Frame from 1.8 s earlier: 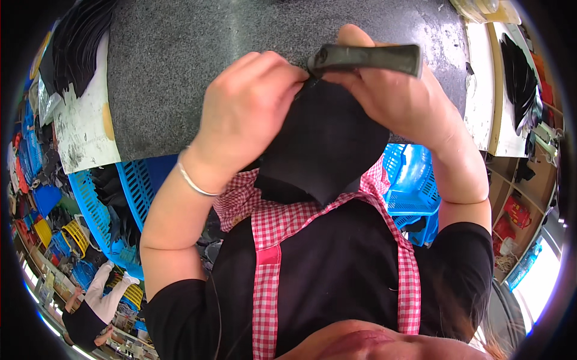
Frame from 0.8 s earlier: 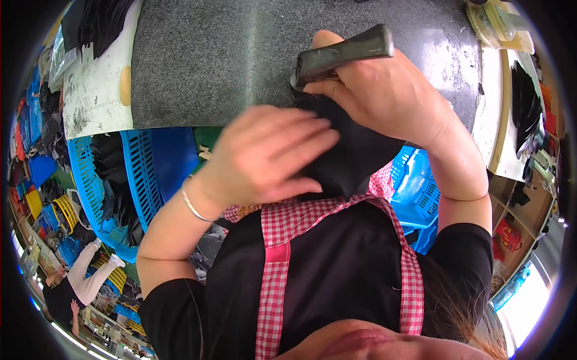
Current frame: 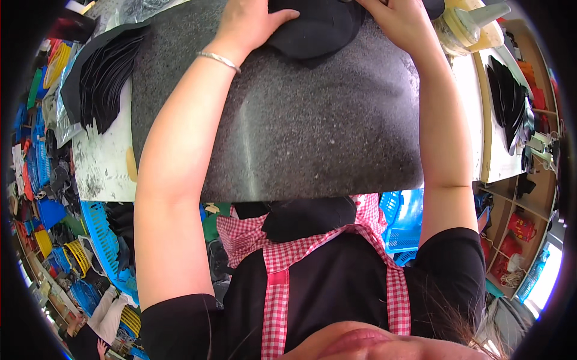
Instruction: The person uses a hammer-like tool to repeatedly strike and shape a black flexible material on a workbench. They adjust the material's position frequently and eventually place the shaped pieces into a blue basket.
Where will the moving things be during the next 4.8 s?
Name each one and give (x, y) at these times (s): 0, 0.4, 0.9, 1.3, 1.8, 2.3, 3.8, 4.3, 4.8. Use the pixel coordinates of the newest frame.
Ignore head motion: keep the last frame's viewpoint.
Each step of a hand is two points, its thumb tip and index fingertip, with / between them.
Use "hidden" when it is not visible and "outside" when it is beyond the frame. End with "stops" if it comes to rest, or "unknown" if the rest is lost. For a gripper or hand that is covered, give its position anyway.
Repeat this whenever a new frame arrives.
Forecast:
metal hammer: (331, 31) (340, 4) (341, 1) outside (359, 43) (369, 128) (307, 140) (289, 132) (411, 29)
black leather piece: (316, 27) (311, 34) (313, 27) (311, 35) (320, 185) (323, 194) (301, 209) (324, 213) (309, 221)
left hand: (289, 5)/outside (287, 26)/outside (290, 23)/outside (279, 9)/outside (302, 163)/(311, 143) (308, 145)/(309, 127) (257, 169)/(258, 161) (287, 223)/(309, 207) (296, 94)/(293, 80)
right hand: outside (345, 2)/(356, 4) (343, 0)/(353, 3) outside (340, 5)/(353, 5) (340, 139)/(346, 124) (287, 162)/(291, 139) (278, 163)/(284, 148) (379, 43)/(386, 39)

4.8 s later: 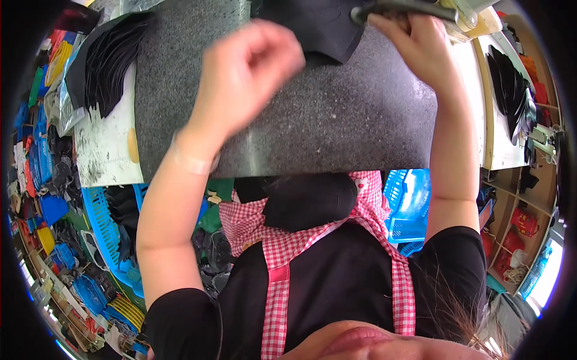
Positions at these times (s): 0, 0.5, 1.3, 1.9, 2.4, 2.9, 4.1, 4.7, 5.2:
metal hammer: (401, 8) hidden hidden (263, 25) (284, 2) (386, 107) (359, 110) (333, 114) (314, 110)
black leather piece: (317, 27) (308, 26) (263, 37) (93, 85) (132, 94) (335, 172) (320, 176) (311, 184) (320, 194)
left hand: (292, 70)/(289, 58) outside unknown
right hand: (372, 22)/(378, 19) outside outside (252, 42)/(258, 23) (274, 28)/(287, 16) (360, 118)/(369, 107) (333, 129)/(344, 117) (303, 136)/(312, 117) (298, 142)/(293, 126)

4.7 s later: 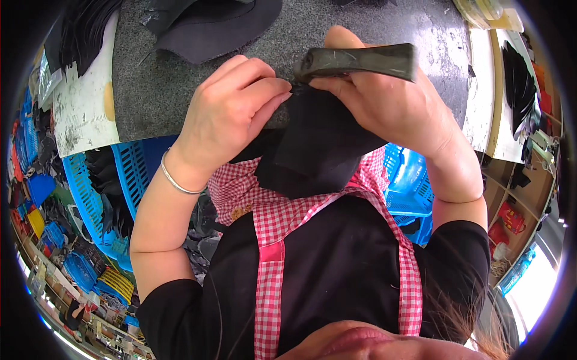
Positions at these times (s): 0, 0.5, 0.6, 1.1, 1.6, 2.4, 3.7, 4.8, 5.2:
metal hammer: (357, 61) (333, 54) (348, 64) outside outside (408, 56) (351, 67) (366, 131) (357, 140)
black leather piece: (323, 139) (331, 153) (339, 166) (311, 158) (311, 158) hidden hidden hidden hidden
black leather piece: hidden hidden hidden outside (122, 47) (347, 128) (331, 142) (315, 169) (299, 160)
black leather piece: (216, 34) (216, 34) (216, 34) (216, 34) (216, 34) (216, 34) (216, 34) (216, 34) (223, 10)
left hand: (278, 94)/(281, 86) (282, 148)/(317, 129) (284, 173)/(316, 160) outside unknown
right hand: (317, 82)/(330, 61) (310, 88)/(305, 69) (324, 94)/(321, 75) (248, 21)/(260, 3) (275, 1)/outside (377, 67)/(384, 54) (318, 89)/(336, 67) (345, 152)/(352, 132) (342, 163)/(345, 146)

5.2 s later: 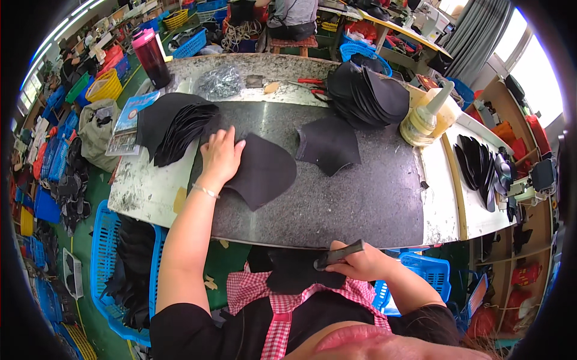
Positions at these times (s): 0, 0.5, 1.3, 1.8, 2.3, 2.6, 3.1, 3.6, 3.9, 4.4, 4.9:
metal hammer: (340, 255) (390, 190) (359, 183) (360, 179) (335, 201) (332, 190) (318, 202) (332, 267) (364, 251) (364, 199) (361, 189)
black leather piece: (261, 169) (333, 237) (335, 240) (336, 242) (326, 245) (330, 243) (339, 249) (306, 273) (306, 273) hidden hidden
black leather piece: (328, 144) (328, 144) (328, 144) (328, 144) (328, 144) (328, 144) (328, 144) (328, 144) (343, 149) (323, 243) (326, 239)
left hand: (238, 145)/(232, 131) (329, 199)/(329, 195) (324, 203)/(328, 194) (316, 207)/(320, 203) (299, 212)/(301, 208) (294, 216)/(295, 211) (309, 254)/(322, 238) (306, 172)/(295, 163) (326, 132)/(322, 132) (317, 207)/(321, 195) (317, 210)/(324, 203)
right hand: (331, 270)/(332, 260) (370, 198)/(379, 192) (344, 193)/(351, 183) (341, 193)/(348, 186) (320, 208)/(329, 198) (314, 209)/(323, 198) (309, 213)/(314, 205) (324, 278)/(328, 267) (349, 268)/(353, 258) (346, 206)/(353, 200) (342, 201)/(349, 192)

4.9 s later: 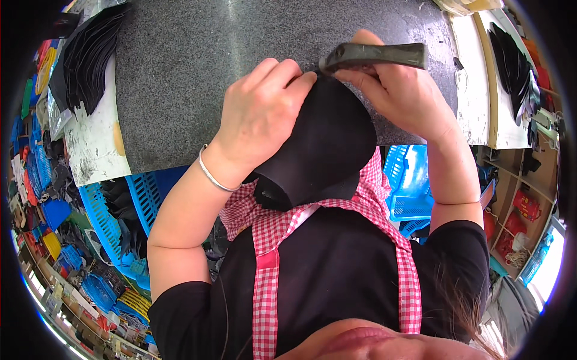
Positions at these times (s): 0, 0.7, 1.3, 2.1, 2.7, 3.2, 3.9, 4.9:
metal hammer: (374, 56) (339, 81) (297, 85) (460, 66) (473, 98) stops
black leather piece: (320, 139) (308, 156) (296, 168) (319, 171) (307, 171) (124, 165) hidden hidden
stack of black leather pieces: (85, 61) (85, 61) (85, 61) (85, 61) (85, 61) (85, 61) (95, 47) (416, 79)
left hand: (301, 89)/(309, 78) (268, 111)/(272, 103) (251, 136)/(243, 118) (258, 187)/(284, 173) (304, 169)/(293, 140) (112, 201)/(83, 161) (76, 57)/(87, 53) (394, 127)/(399, 53)
right hand: (341, 74)/(352, 60) (308, 102)/(322, 85) (267, 110)/(277, 89) (476, 76)/(480, 74) (332, 157)/(334, 132) (263, 175)/(239, 98) (83, 22)/(105, 27) (362, 181)/(439, 139)

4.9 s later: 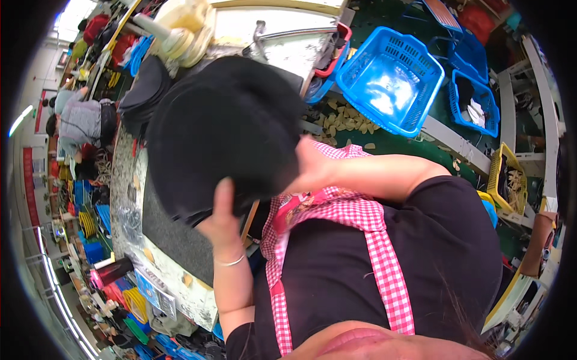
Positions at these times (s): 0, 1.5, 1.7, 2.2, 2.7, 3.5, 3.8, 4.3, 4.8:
stack of black leather pieces: (224, 135) hidden hidden hidden (370, 95) (370, 95) (370, 95) hidden hidden
stack of black leather pieces: (142, 92) (154, 101) (159, 102) (166, 113) (414, 50) (391, 74) (378, 58) hidden hidden
left hand: (227, 180)/(193, 164) (127, 130)/(145, 135) (125, 117)/(150, 117) (172, 139)/(149, 137) (311, 107)/(295, 65) (303, 127)/(283, 88) (307, 120)/(285, 86) outside (238, 171)/(230, 151)
right hand: (273, 200)/(268, 124) (165, 68)/(181, 68) (149, 74)/(166, 78) (178, 112)/(176, 89) (428, 65)/(424, 54) (407, 80)/(415, 91) (391, 60)/(405, 58) (184, 132)/(170, 154) (242, 265)/(241, 260)

